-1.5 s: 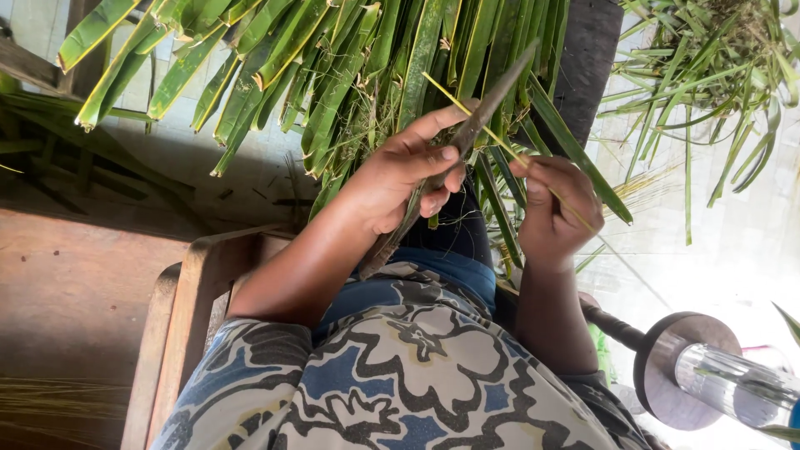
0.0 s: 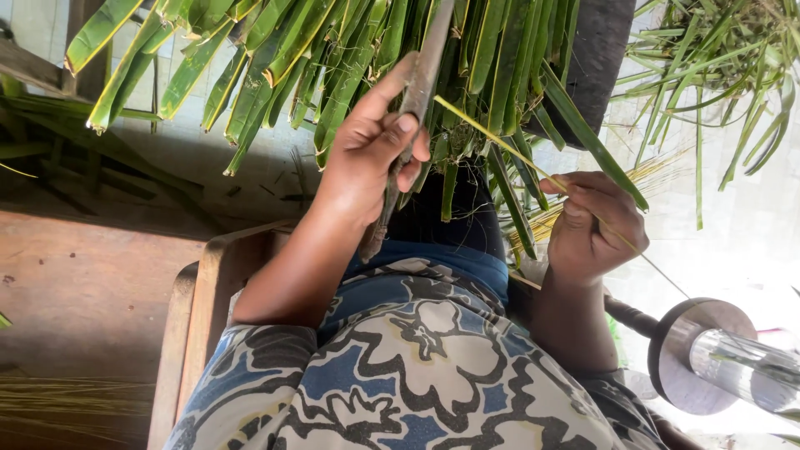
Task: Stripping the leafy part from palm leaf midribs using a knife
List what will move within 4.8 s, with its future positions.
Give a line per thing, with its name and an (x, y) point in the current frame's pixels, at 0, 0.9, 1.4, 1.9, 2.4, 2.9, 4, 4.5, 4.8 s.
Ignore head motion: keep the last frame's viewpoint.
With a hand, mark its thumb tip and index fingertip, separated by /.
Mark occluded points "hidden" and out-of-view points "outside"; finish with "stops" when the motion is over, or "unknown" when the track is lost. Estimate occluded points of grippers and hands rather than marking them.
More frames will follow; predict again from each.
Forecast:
knife with wrapped handle: (414, 110) (480, 180) (452, 167) (479, 181) (441, 135) (477, 183) (467, 168) stops
thin yellow palm midrib: (606, 226) (655, 133) (615, 120) (524, 98) (386, 69) (408, 63) (392, 63) (382, 54) (408, 59)
left hand: (413, 124)/(409, 61) (473, 190)/(490, 162) (452, 172)/(450, 111) (467, 197)/(488, 139) (436, 143)/(451, 97) (470, 190)/(493, 152) (462, 176)/(477, 135) stops
right hand: (573, 200)/(572, 193) (542, 159)/(531, 154) (561, 147)/(550, 154) (524, 156)/(510, 162) (501, 180)/(483, 177) (496, 171)/(483, 179) (494, 170)/(483, 164) (504, 168)/(488, 167) (508, 173)/(490, 176)

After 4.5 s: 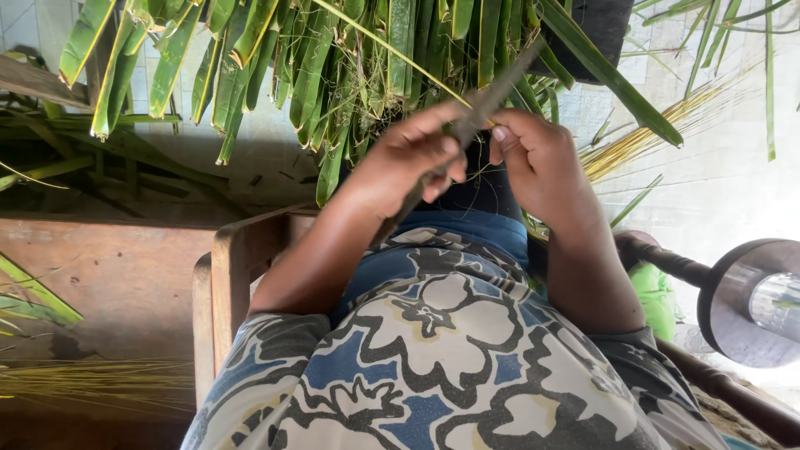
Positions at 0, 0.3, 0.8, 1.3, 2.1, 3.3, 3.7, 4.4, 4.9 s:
knife with wrapped handle: (462, 132) (459, 130) (376, 91) (411, 100) (395, 86) (395, 89) (468, 134) (346, 67) (448, 111)
thin yellow palm midrib: (350, 21) (378, 22) (316, 28) (342, 24) (343, 13) (353, 19) (296, 33) (341, 35) (382, 17)
left hand: (453, 139)/(469, 98) (451, 140)/(468, 95) (374, 103)/(376, 54) (411, 110)/(418, 63) (395, 104)/(397, 48) (391, 94)/(394, 42) (466, 142)/(483, 99) (347, 70)/(356, 43) (451, 118)/(469, 81)
right hand: (500, 126)/(482, 127) (503, 132)/(484, 137) (514, 133)/(497, 126) (501, 128)/(488, 120) (493, 140)/(485, 115) (518, 138)/(511, 116) (508, 129)/(502, 122) (568, 125)/(562, 125) (497, 139)/(488, 139)

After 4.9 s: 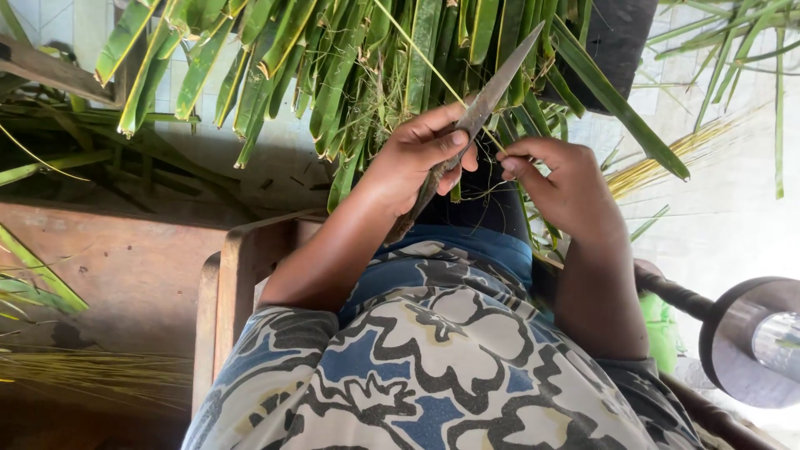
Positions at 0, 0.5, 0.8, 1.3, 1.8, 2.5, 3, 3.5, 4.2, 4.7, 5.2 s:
knife with wrapped handle: (464, 130) (434, 107) (427, 106) (440, 108) (464, 128) (463, 126) (468, 137) (425, 116) (382, 98) (435, 118) (578, 170)
thin yellow palm midrib: (406, 39) (380, 56) (413, 76) (417, 81) (462, 102) (462, 106) (509, 136) (561, 143) (644, 147) (731, 137) (715, 133)
left hand: (466, 137)/(485, 103) (433, 116)/(452, 87) (424, 115)/(442, 85) (439, 122)/(455, 87) (464, 137)/(485, 108) (462, 137)/(479, 105) (464, 148)/(482, 117) (423, 122)/(437, 85) (381, 102)/(382, 67) (456, 140)/(456, 88) (588, 193)/(578, 191)
right hand: (509, 160)/(500, 159) (554, 164)/(547, 158) (601, 157)/(591, 159) (595, 162)/(588, 147) (573, 163)/(565, 165) (553, 165)/(553, 146) (543, 154)/(540, 152) (592, 155)/(589, 150) (658, 150)/(660, 148) (717, 125)/(706, 124) (759, 128)/(778, 112)

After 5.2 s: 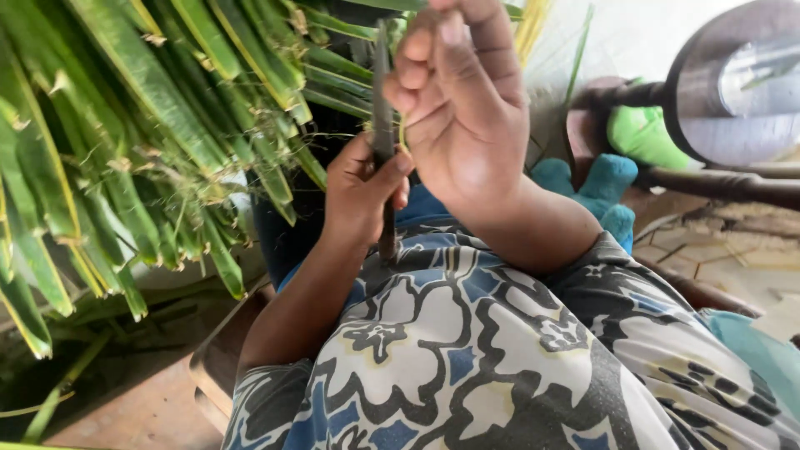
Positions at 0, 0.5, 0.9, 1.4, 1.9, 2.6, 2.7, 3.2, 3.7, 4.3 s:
knife with wrapped handle: (384, 140) (331, 104) (245, 116) (293, 98) (275, 103) (275, 98) (290, 110) (369, 183) (208, 249) (112, 292)
thin yellow palm midrib: (406, 75) (351, 101) (309, 132) (564, 100) (539, 90) hidden hidden hidden hidden hidden
left hand: (407, 157)/(401, 157) (337, 82)/(337, 92) (201, 81)/(235, 110) (317, 110)/(308, 89) (298, 119)/(293, 98) (288, 115)/(292, 96) (293, 127)/(300, 106) (365, 200)/(354, 141) (223, 257)/(164, 199) (123, 299)/(64, 248)
right hand: (447, 35)/(439, 15) (430, 156)/(408, 134) (511, 140)/(494, 134) (554, 106)/(553, 107) (526, 111)/(530, 101) (519, 115)/(522, 107) (543, 90)/(530, 104) (405, 203)/(411, 142) (353, 119)/(360, 133) (261, 122)/(290, 77)

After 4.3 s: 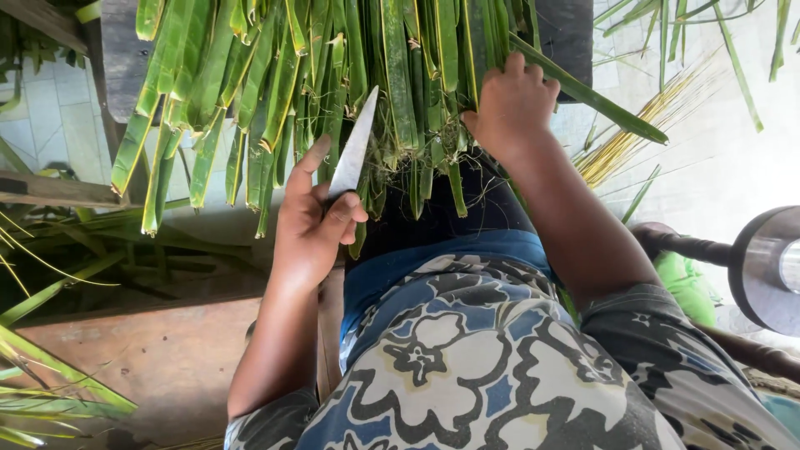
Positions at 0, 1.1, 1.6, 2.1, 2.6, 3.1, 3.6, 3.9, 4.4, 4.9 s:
knife with wrapped handle: (341, 190) (393, 185) (510, 151) (566, 140) (582, 157) (588, 148) (592, 178) (561, 187) (552, 135) (545, 132)
long green palm leaflet: (495, 25) outside (496, 8) (357, 30) (344, 115) (386, 27) (351, 101) (324, 150) (496, 8) (476, 9)
left hand: (352, 197)/(325, 141) (391, 192)/(393, 165) (520, 164)/(508, 98) (556, 150)/(571, 102) (564, 163)/(596, 119) (570, 161)/(597, 114) (589, 177)/(583, 196) (534, 165)/(567, 163) (533, 150)/(547, 108) (530, 156)/(538, 116)
right hand: (458, 116)/(496, 91) (549, 76)/(528, 78) (559, 113)/(544, 123) (604, 111)/(584, 118) (619, 123)/(614, 143) (627, 117)/(596, 133) (625, 145)/(644, 175) (602, 163)/(627, 186) (587, 123)/(573, 151) (585, 129)/(564, 158)

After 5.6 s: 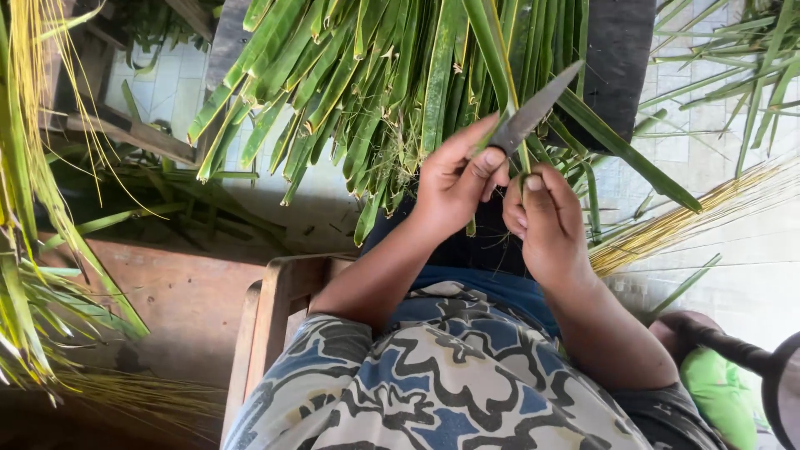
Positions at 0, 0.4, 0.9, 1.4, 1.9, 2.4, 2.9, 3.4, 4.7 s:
knife with wrapped handle: (502, 141) (428, 83) (492, 159) (495, 161) (480, 172) (435, 146) (457, 167) (472, 178) (406, 94)
long green palm leaflet: (482, 25) (471, 20) (555, 45) (604, 56) (518, 54) (517, 55) (552, 63) (551, 64) (407, 83)
left hand: (495, 154)/(498, 113) (426, 95)/(426, 62) (493, 165)/(505, 142) (489, 170)/(499, 139) (478, 181)/(486, 157) (429, 142)/(423, 102) (456, 174)/(473, 151) (469, 183)/(488, 159) (399, 95)/(386, 61)
right hand: (530, 175)/(514, 202) (500, 190)/(498, 220) (509, 173)/(519, 124) (526, 172)/(507, 159) (535, 164)/(516, 153) (545, 155)/(525, 154) (550, 150)/(538, 167) (547, 155)/(526, 172) (493, 189)/(505, 209)

